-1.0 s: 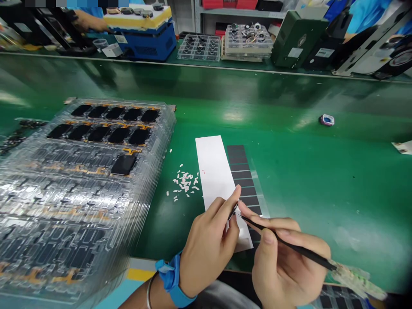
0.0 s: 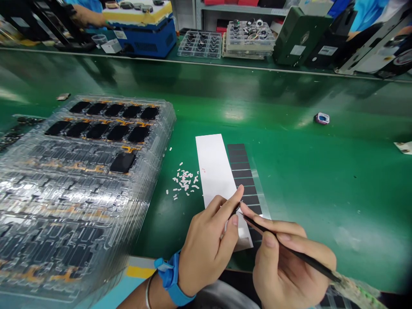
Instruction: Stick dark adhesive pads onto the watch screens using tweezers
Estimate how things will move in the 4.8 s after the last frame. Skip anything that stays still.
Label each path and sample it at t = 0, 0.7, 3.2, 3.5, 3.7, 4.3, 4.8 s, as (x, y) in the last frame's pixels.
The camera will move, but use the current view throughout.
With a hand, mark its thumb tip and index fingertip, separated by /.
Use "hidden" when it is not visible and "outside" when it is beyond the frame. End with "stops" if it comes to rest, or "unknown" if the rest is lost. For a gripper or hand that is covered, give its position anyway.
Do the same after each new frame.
black tweezers with taped handle: (305, 257) (307, 261) (250, 125) (249, 123) (245, 123) (247, 124) (235, 241)
watch screen with orange flex cable: (235, 213) (236, 213) (235, 106) stops
watch screen with orange flex cable: (122, 161) (122, 161) (122, 161) (122, 161) (122, 161) (125, 167) (203, 201)
left hand: (233, 215)/(245, 186) (235, 216)/(246, 189) (232, 231)/(233, 206) unknown
right hand: (261, 232)/(284, 241) (262, 234)/(283, 243) (253, 124)/(256, 123) (251, 124)/(253, 124) (249, 124)/(251, 124) (250, 121)/(250, 119) (228, 211)/(219, 209)

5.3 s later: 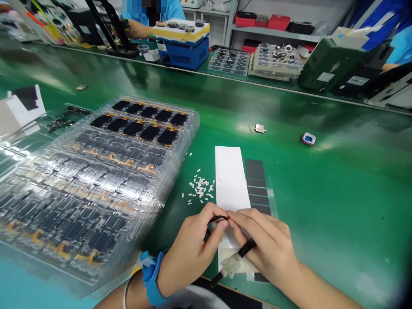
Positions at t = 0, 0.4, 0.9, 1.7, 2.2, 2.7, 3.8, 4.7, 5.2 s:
black tweezers with taped handle: (239, 255) (246, 246) (234, 208) (252, 211) (248, 210) (246, 210) (245, 209) (305, 263) (312, 265)
watch screen with orange flex cable: (218, 221) (219, 224) (242, 253) (216, 220) (215, 218) (214, 218) (216, 218) (234, 279) (235, 276)
left hand: (225, 220)/(229, 222) (228, 225)/(231, 231) (238, 254)/(242, 260) (225, 218)/(223, 221) (219, 215)/(220, 218) (219, 217)/(219, 218) (221, 217)/(218, 219) (246, 305)/(248, 298) (250, 299)/(250, 293)
right hand: (234, 223)/(226, 215) (238, 216)/(233, 218) (229, 204)/(221, 204) (226, 217)/(229, 228) (222, 214)/(227, 226) (219, 214)/(222, 225) (229, 209)/(227, 216) (270, 256)/(266, 254) (275, 253)/(270, 257)

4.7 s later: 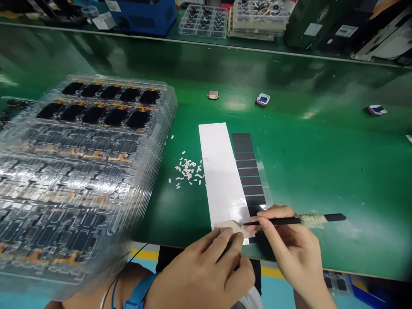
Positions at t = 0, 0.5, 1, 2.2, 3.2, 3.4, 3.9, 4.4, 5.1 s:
black tweezers with taped handle: (293, 221) (299, 221) (290, 221) (302, 206) (298, 238) (297, 239) (297, 239) (295, 238) (333, 242)
watch screen with orange flex cable: (228, 247) (228, 244) hidden hidden (229, 217) stops
white backing sheet: (223, 176) (218, 177) (215, 178) (212, 178) (216, 173) stops
beige adhesive patch: hidden hidden (237, 227) (242, 217) (231, 221) (231, 222) (230, 221) (227, 220) (226, 220)
left hand: (241, 267)/(243, 259) (244, 261)/(245, 255) (246, 263)/(249, 258) (241, 255)/(248, 256) (227, 207)/(232, 213) (228, 208)/(230, 212) (228, 207)/(232, 214) (231, 210)/(229, 213) (236, 213)/(227, 209)
right hand: (261, 221)/(257, 220) (265, 217)/(260, 222) (257, 219)/(255, 220) (275, 202)/(275, 198) (272, 224)/(274, 223) (273, 224)/(273, 223) (270, 224)/(271, 223) (267, 223)/(267, 223) (289, 224)/(296, 226)

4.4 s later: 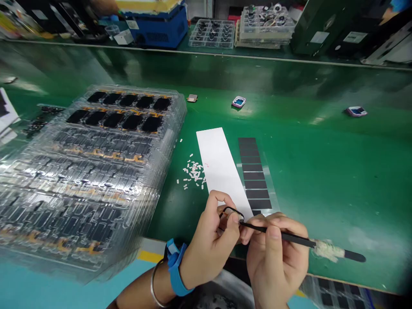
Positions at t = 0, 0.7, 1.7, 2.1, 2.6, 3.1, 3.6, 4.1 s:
black tweezers with taped handle: (301, 241) (341, 247) (324, 218) (327, 218) (372, 253) (371, 266) (365, 272) (342, 266)
watch screen with orange flex cable: (231, 216) (232, 218) (254, 219) (254, 220) (249, 226) (247, 220) (245, 218) (250, 214)
dark adhesive pad: hidden hidden (266, 214) (268, 214) (272, 226) (262, 223) hidden hidden
left hand: (237, 211)/(235, 214) (241, 214)/(232, 211) (258, 223)/(261, 225) (255, 225)/(261, 223) (259, 228)/(269, 223) (256, 223)/(266, 215) (251, 220)/(266, 210) (253, 219)/(260, 189)
right hand: (273, 226)/(273, 225) (296, 229)/(302, 230) (282, 213)/(288, 211) (287, 213)/(295, 212) (311, 235)/(339, 242) (300, 238)/(333, 247) (293, 239)/(329, 252) (277, 236)/(313, 247)

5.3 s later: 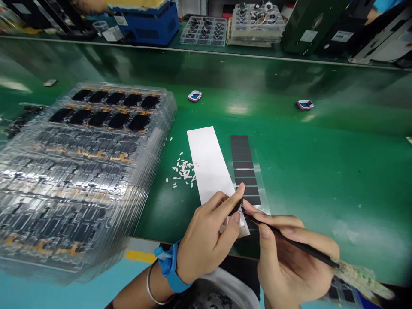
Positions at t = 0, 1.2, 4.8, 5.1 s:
black tweezers with taped handle: (313, 252) (313, 255) hidden (217, 223)
watch screen with orange flex cable: (236, 210) (237, 212) (239, 104) (239, 104)
watch screen with orange flex cable: (61, 115) (61, 115) hidden (189, 206)

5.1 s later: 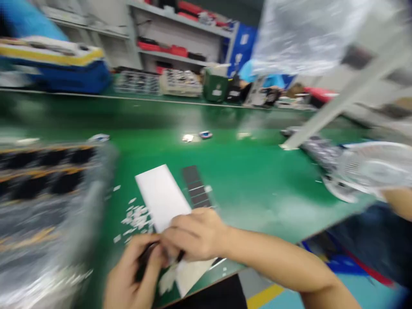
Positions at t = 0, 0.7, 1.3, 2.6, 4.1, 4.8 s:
black tweezers with taped handle: (179, 257) (175, 254) (177, 253) (180, 248) (189, 213) (188, 219)
watch screen with orange flex cable: (148, 255) (146, 244) (148, 246) (155, 244) stops
left hand: (160, 245)/(161, 243) (157, 238)/(161, 239) (160, 241)/(166, 239) (165, 237)/(168, 242) (160, 236)/(163, 237) (160, 236)/(164, 240)
right hand: (159, 249)/(163, 239) (166, 234)/(163, 231) (168, 233)/(166, 231) (169, 231)/(170, 239) (164, 232)/(174, 240) (163, 233)/(171, 242)

